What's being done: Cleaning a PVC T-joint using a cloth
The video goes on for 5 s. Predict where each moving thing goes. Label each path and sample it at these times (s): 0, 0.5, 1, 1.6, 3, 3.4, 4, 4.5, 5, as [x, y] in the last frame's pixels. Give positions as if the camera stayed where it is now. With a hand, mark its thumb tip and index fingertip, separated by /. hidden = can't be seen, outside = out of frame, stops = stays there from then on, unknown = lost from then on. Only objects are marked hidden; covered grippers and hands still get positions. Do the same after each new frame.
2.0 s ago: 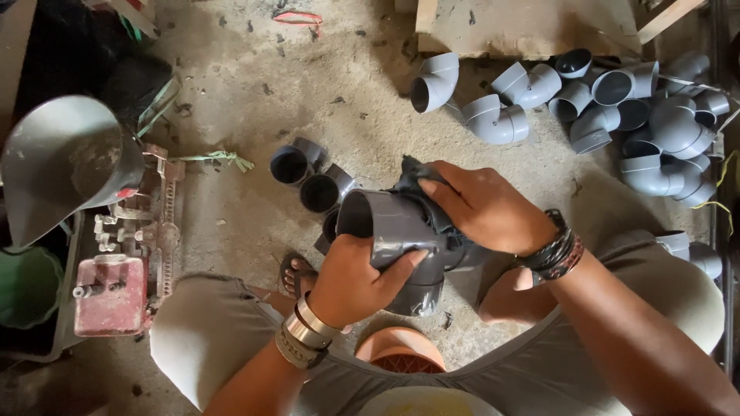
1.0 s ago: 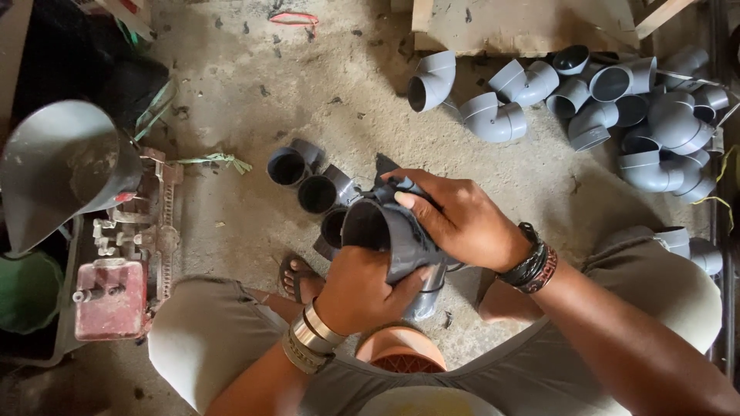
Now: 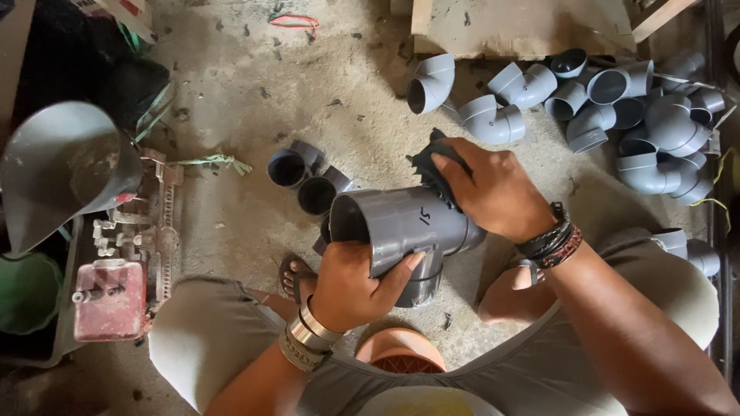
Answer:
large gray PVC T-joint: [407, 229] [393, 211] [384, 203] [386, 201] [392, 204] [389, 205] [397, 204] [381, 198] [383, 199]
dark blue-gray cloth: [439, 168] [462, 147] [467, 181] [458, 176] [466, 150] [461, 163] [467, 146] [457, 170] [457, 168]
left hand: [427, 253]/[390, 269] [404, 232]/[378, 257] [379, 220]/[359, 238] [348, 205]/[348, 214] [379, 226]/[399, 236] [396, 251]/[398, 214] [394, 257]/[391, 210] [343, 202]/[365, 179] [368, 215]/[375, 181]
right hand: [440, 157]/[433, 151] [468, 123]/[459, 132] [453, 119]/[434, 148] [434, 149]/[442, 180] [442, 133]/[443, 154] [441, 141]/[445, 167] [447, 131]/[448, 154] [438, 137]/[439, 164] [432, 134]/[437, 163]

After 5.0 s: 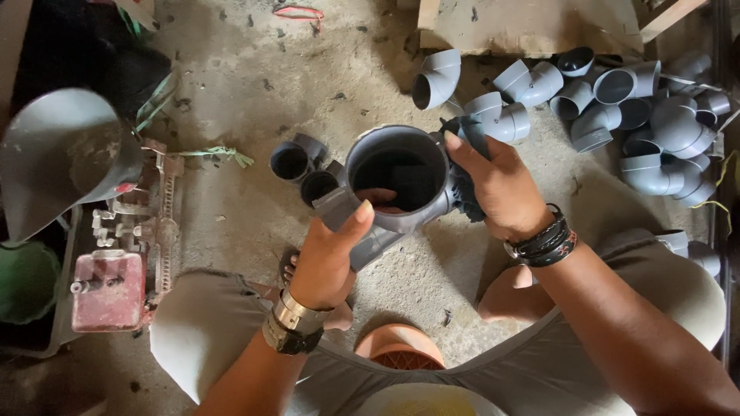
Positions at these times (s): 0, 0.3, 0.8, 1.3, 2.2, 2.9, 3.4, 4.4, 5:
large gray PVC T-joint: [390, 194] [387, 197] [384, 197] [382, 195] [383, 182] [385, 189] [388, 185] [432, 236] [407, 229]
dark blue-gray cloth: [465, 165] [459, 168] [453, 168] [459, 166] [467, 174] [474, 174] [488, 157] [498, 136] [495, 124]
left hand: [376, 210]/[382, 176] [374, 207]/[379, 184] [363, 201]/[367, 195] [355, 197]/[360, 205] [333, 233]/[343, 186] [326, 231]/[349, 183] [357, 210]/[350, 203] [379, 220]/[406, 209] [388, 180]/[421, 194]
right hand: [441, 129]/[445, 159] [436, 136]/[441, 164] [426, 137]/[431, 164] [444, 139]/[448, 167] [432, 189]/[452, 198] [428, 192]/[456, 203] [450, 170]/[465, 191] [473, 161]/[472, 159] [460, 130]/[466, 138]

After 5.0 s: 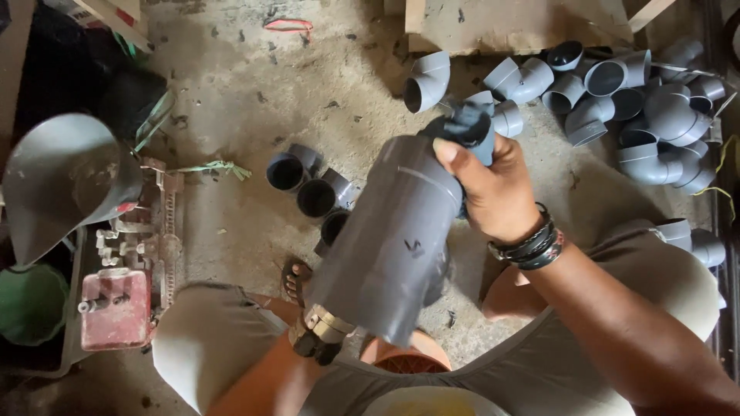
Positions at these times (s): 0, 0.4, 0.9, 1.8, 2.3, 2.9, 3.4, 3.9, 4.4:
large gray PVC T-joint: [390, 237] [395, 185] [341, 137] [370, 130] [369, 143] [407, 150] [347, 133] [359, 154] [396, 148]
dark blue-gray cloth: [467, 129] [436, 115] [427, 139] [439, 191] [401, 266] [479, 265] [438, 262] [383, 283] hidden
left hand: [368, 189]/[403, 200] [331, 179]/[335, 192] [294, 139]/[270, 148] [348, 146]/[299, 146] [308, 130]/[337, 133] [334, 157]/[367, 149] [266, 156]/[308, 118] [288, 145]/[330, 141] [310, 140]/[354, 139]
right hand: [434, 137]/[441, 144] [419, 116]/[429, 140] [430, 117]/[424, 135] [429, 162]/[428, 143] [391, 251]/[397, 233] [445, 271]/[479, 200] [482, 247]/[424, 205] [368, 255]/[359, 251] [398, 241]/[386, 226]

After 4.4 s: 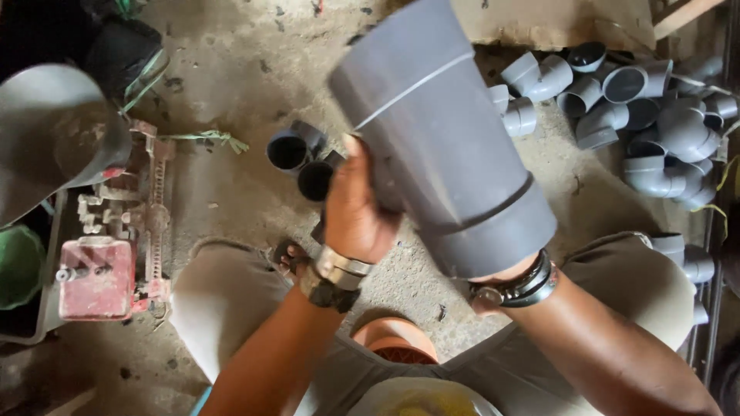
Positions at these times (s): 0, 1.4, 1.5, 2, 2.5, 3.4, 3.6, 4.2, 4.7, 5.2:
large gray PVC T-joint: [442, 144] [416, 155] [413, 159] [403, 162] [405, 179] [369, 158] [354, 148] [400, 173] [423, 189] [363, 153]
dark blue-gray cloth: hidden hidden hidden hidden hidden hidden hidden [339, 82] [302, 106] [427, 268]
left hand: [354, 128]/[399, 130] [341, 122]/[371, 141] [327, 132]/[380, 138] [367, 167]/[362, 145] [389, 203]/[369, 175] [328, 166]/[354, 134] [320, 161]/[348, 130] [370, 191]/[383, 219] [399, 204]/[420, 206] [318, 166]/[345, 119]
right hand: [427, 243]/[414, 225] [433, 215]/[415, 206] [440, 205]/[425, 197] [437, 210]/[426, 203] [411, 243]/[391, 230] [380, 252]/[397, 244] [394, 240]/[407, 255] [421, 236]/[421, 246] [439, 222]/[434, 219] [423, 244]/[403, 232]

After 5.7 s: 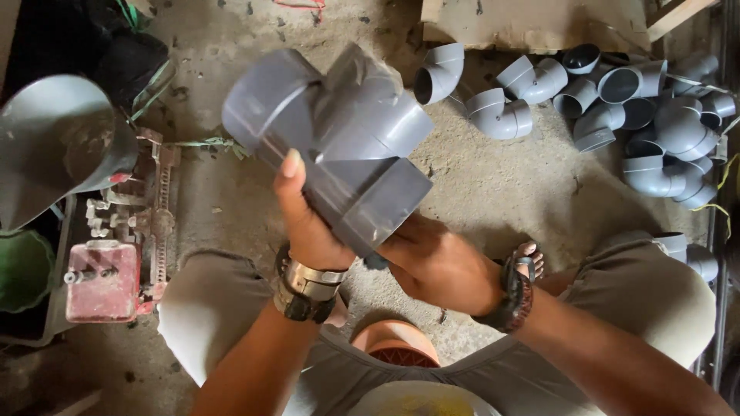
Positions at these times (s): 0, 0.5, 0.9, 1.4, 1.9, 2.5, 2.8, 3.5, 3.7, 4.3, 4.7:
large gray PVC T-joint: [330, 148] [394, 171] [413, 187] [383, 187] [416, 175] [387, 158] [376, 152] [378, 150] [369, 154] [349, 135] [347, 133]
dark blue-gray cloth: [375, 260] [354, 161] [343, 106] [284, 122] [364, 89] [368, 175] [346, 165] [339, 172] [330, 174] [404, 242] [394, 245]
left hand: [288, 153]/[327, 121] [392, 202]/[380, 169] [400, 209]/[394, 204] [335, 199]/[367, 173] [341, 212]/[381, 166] [347, 199]/[355, 163] [319, 176]/[333, 133] [400, 222]/[405, 199] [384, 190]/[373, 167] [374, 190]/[373, 170] [346, 187]/[391, 164]
right hand: [392, 247]/[373, 245] [404, 240]/[398, 238] [422, 221]/[417, 212] [397, 220]/[391, 194] [405, 197]/[384, 148] [382, 198]/[363, 149] [393, 215]/[380, 182] [391, 218]/[383, 207] [389, 220]/[379, 213] [400, 208]/[390, 202] [386, 215]/[365, 200]

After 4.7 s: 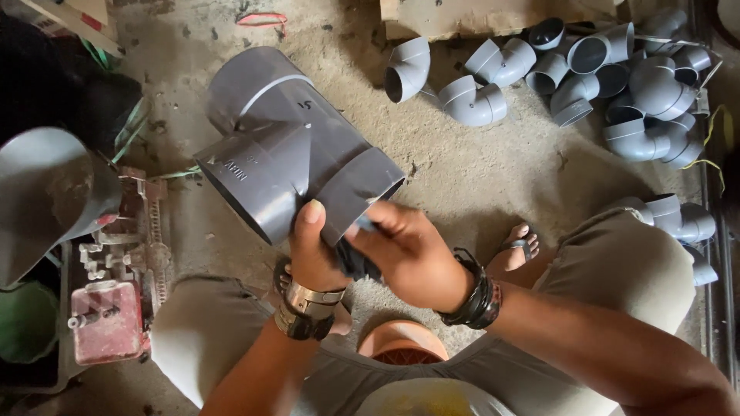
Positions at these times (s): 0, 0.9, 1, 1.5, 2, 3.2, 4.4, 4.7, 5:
large gray PVC T-joint: [298, 148] [303, 155] [300, 153] [297, 144] [320, 112] [322, 150] [330, 81] [279, 131] [275, 141]
dark blue-gray cloth: [360, 252] [276, 183] [272, 183] [365, 258] [379, 234] hidden [388, 232] [358, 240] [372, 247]
left hand: [307, 201]/[351, 171] [353, 213]/[351, 190] [351, 215]/[351, 194] [313, 218]/[362, 180] [322, 194]/[342, 157] [367, 246]/[348, 255] [322, 196]/[319, 155] [346, 215]/[314, 179] [348, 204]/[302, 166]
right hand: [348, 223]/[324, 212] [345, 228]/[347, 240] [335, 222]/[328, 231] [360, 234]/[360, 242] [366, 191]/[353, 205] [360, 230]/[337, 236] [369, 211]/[360, 214] [340, 232]/[329, 215] [336, 245]/[324, 223]

